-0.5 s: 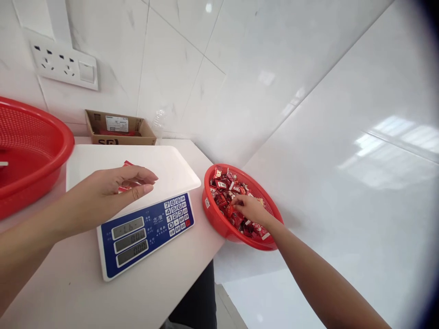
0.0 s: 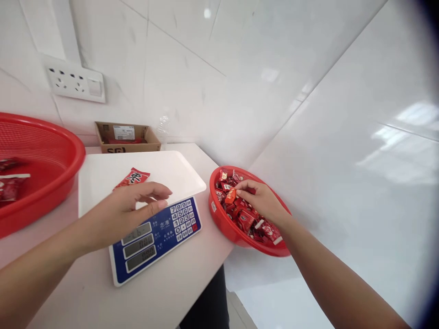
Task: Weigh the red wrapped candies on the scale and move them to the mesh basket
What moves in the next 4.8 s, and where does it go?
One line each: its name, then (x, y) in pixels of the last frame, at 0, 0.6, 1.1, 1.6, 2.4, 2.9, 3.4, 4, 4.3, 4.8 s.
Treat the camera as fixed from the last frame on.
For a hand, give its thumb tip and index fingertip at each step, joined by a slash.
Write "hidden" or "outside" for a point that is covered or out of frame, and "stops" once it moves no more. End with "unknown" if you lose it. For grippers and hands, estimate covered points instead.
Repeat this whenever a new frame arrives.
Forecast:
red candy packet with black and white lettering: hidden hidden hidden hidden hidden hidden hidden (158, 197) (126, 162) (137, 197)
small orange-red candy with gold lettering: (230, 196) (160, 185) (146, 190) (143, 194) (152, 192) stops
dark red wrapped candy: hidden (182, 197) (164, 190) stops
dark red wrapped candy: hidden hidden hidden hidden hidden hidden hidden (169, 166) (184, 164) (160, 182)
red candy with round white label: hidden hidden hidden hidden hidden hidden hidden (185, 205) (190, 195) (179, 208)
long orange-red candy with gold lettering: hidden hidden hidden hidden hidden hidden (258, 182) (180, 188) (190, 184) (171, 186)
left hand: (167, 200)/(169, 198) (157, 189)/(163, 182) (143, 186)/(148, 185) (147, 185)/(149, 183) (155, 192)/(158, 191) (154, 190)/(155, 188) (153, 188)/(154, 186) (166, 198)/(169, 175) (135, 167)/(134, 157) (138, 188)/(134, 189)
right hand: (237, 190)/(234, 193) (177, 188)/(172, 181) (166, 188)/(154, 170) (228, 197)/(220, 191) unknown

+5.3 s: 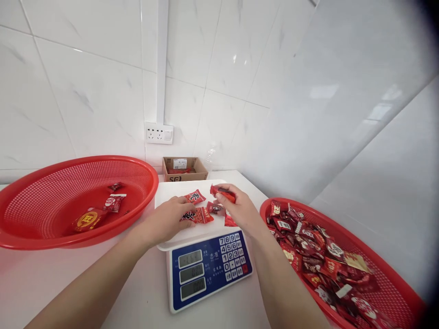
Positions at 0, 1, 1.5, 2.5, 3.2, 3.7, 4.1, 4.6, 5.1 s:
dark red wrapped candy: (217, 191) (202, 199) (212, 203) (209, 220) (213, 221) stops
red candy with round white label: (230, 220) (228, 217) (234, 213) (245, 202) (247, 206) (249, 210) (255, 207) (260, 205) (264, 203)
long orange-red candy with gold lettering: (228, 195) (223, 196) (235, 190) (252, 182) (211, 204) (164, 190) (187, 214) (218, 246) (219, 224)
left hand: (194, 221)/(200, 213) (203, 194)/(202, 197) (213, 208)/(213, 207) (209, 221)/(212, 220) (216, 216)/(214, 216) (176, 196)/(189, 191) unknown
right hand: (216, 191)/(214, 187) (211, 192)/(205, 193) (219, 186)/(216, 193) (247, 172)/(238, 189) (215, 198)/(197, 185) (249, 180)/(234, 168) (253, 185)/(236, 186) (196, 244)/(209, 256) (207, 216)/(203, 237)

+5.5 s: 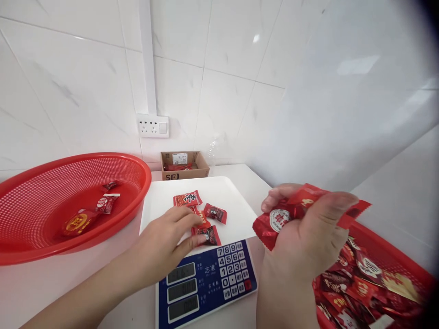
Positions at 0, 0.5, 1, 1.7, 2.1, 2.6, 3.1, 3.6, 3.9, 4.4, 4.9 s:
small orange-red candy with gold lettering: (201, 218) (204, 218) (207, 218) (214, 196) (228, 202) (214, 219) (196, 235) (184, 248) (186, 257) (193, 248) (192, 264)
red candy with round white label: (276, 222) (287, 233) (330, 247) (351, 257) (309, 252) (258, 267) (239, 279) (234, 294) (236, 293) (243, 285) (236, 291)
long orange-red candy with gold lettering: (328, 201) (314, 199) (367, 210) (389, 215) (321, 203) (247, 218) (230, 232) (228, 244) (231, 245) (238, 241) (239, 256)
left hand: (201, 234)/(204, 230) (216, 234)/(219, 227) (201, 217)/(210, 218) (220, 189)/(210, 199) (229, 199)/(216, 198) (214, 214)/(208, 223) (194, 223)/(195, 255) (210, 246)/(177, 273) (211, 261)/(180, 287) (219, 267)/(210, 255) (211, 260)/(207, 262)
right hand: (347, 184)/(278, 200) (321, 182)/(285, 181) (397, 196)/(323, 184) (408, 189)/(343, 194) (310, 184)/(289, 203) (221, 216)/(226, 231) (200, 234)/(214, 254) (189, 250)/(224, 276) (194, 253)/(206, 269) (211, 240)/(208, 257) (210, 252)/(200, 264)

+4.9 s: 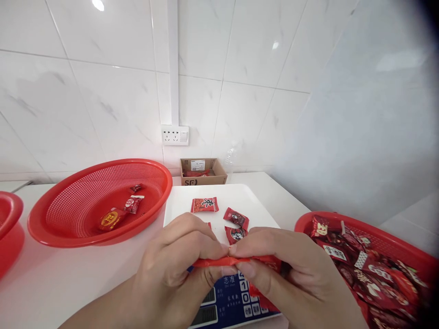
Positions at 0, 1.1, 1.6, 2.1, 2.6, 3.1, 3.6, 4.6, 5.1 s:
small orange-red candy with gold lettering: (219, 261) (221, 246) (220, 236) (211, 221) (217, 219) (216, 212) (220, 222) (229, 216) (228, 216)
red candy with round white label: (262, 296) (272, 296) (271, 291) (262, 279) (259, 267) (252, 261) (252, 261) (256, 243) (258, 236)
long orange-red candy with gold lettering: (264, 262) (266, 246) (260, 244) (255, 231) (253, 228) (251, 225) (252, 232) hidden hidden
left hand: (236, 263)/(231, 264) (208, 219)/(197, 257) (217, 218)/(212, 251) (202, 199)/(200, 226) (215, 212)/(216, 206) (218, 210)/(218, 217) (222, 222)/(219, 223) (210, 220)/(209, 210) (215, 218)/(214, 214)
right hand: (234, 254)/(225, 265) (230, 238)/(239, 259) (227, 233)/(233, 252) (233, 216)/(225, 202) (230, 215)/(220, 214) (226, 215)/(223, 224) (224, 223)/(222, 235) (231, 217)/(226, 211) (251, 196)/(239, 190)

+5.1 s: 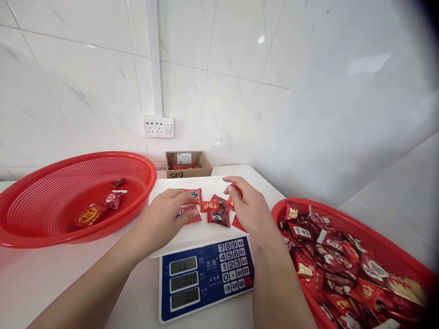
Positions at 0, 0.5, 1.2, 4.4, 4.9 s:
red candy with round white label: (238, 222) (211, 214) (202, 227) stops
long orange-red candy with gold lettering: hidden (223, 206) (261, 199) (294, 212) (290, 209)
left hand: (197, 208)/(198, 204) (212, 218)/(209, 229) (195, 217)/(195, 213) unknown
right hand: (231, 185)/(221, 180) (230, 183)/(222, 176) (275, 178)/(269, 170) (268, 188)/(256, 188) (265, 186)/(255, 187)

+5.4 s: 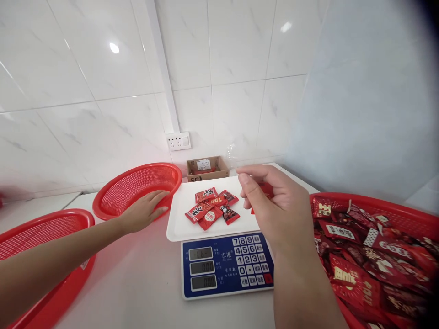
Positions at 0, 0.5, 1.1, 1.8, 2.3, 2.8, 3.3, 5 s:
red candy packet with black and white lettering: (198, 212) (199, 203) hidden hidden hidden hidden hidden hidden
long orange-red candy with gold lettering: (264, 192) (270, 193) (263, 193) (265, 191) (263, 191) (262, 191) (263, 191) (223, 209)
left hand: (169, 205)/(170, 194) (200, 210)/(209, 204) (187, 195)/(191, 184) (186, 188)/(185, 181) (148, 185)/(145, 178) (233, 227)/(235, 198) unknown
right hand: (240, 176)/(234, 175) (245, 175)/(239, 175) (241, 175)/(233, 176) (242, 173)/(235, 175) (241, 175)/(234, 176) (239, 174)/(233, 177) (239, 175)/(233, 176) (217, 183)/(209, 183)

